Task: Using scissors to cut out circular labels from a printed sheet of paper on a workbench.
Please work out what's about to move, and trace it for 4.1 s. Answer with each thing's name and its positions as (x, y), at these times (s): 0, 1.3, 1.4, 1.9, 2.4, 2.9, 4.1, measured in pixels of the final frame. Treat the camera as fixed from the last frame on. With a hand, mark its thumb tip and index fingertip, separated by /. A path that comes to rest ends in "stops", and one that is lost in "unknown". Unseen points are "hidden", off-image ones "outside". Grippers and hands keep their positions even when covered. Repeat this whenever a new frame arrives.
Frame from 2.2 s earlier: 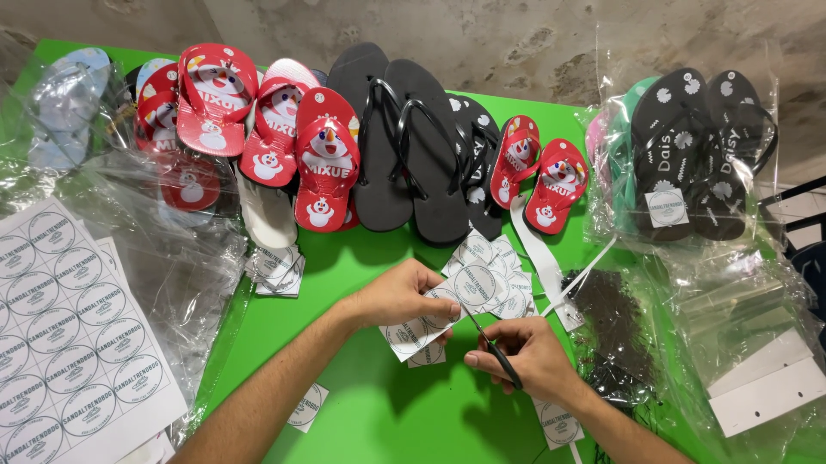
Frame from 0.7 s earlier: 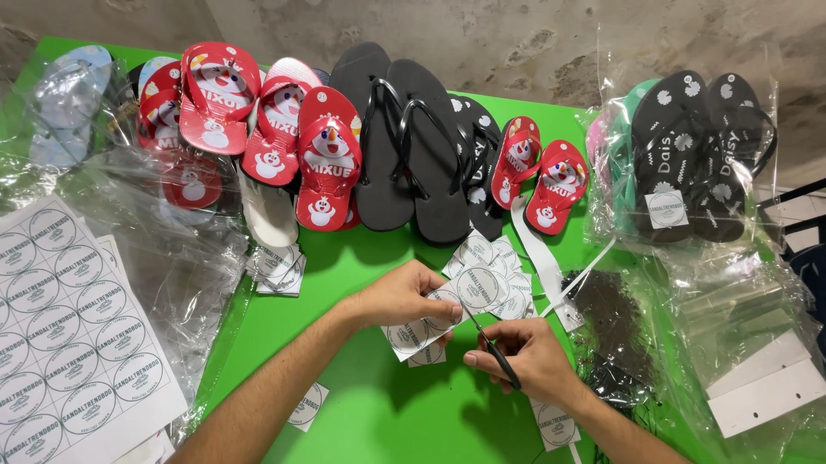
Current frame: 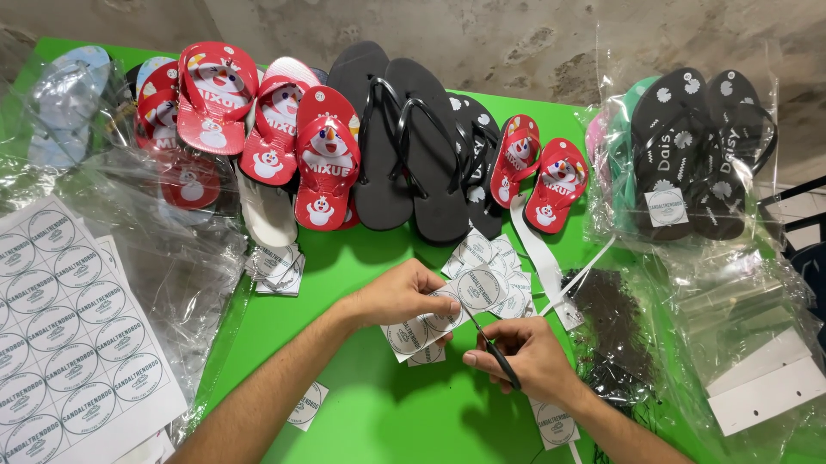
left hand: (459, 310)/(451, 321) (460, 312)/(450, 324) (461, 311)/(449, 324) (463, 313)/(444, 327) (463, 316)/(444, 328) (464, 316)/(443, 327) (462, 307)/(418, 306)

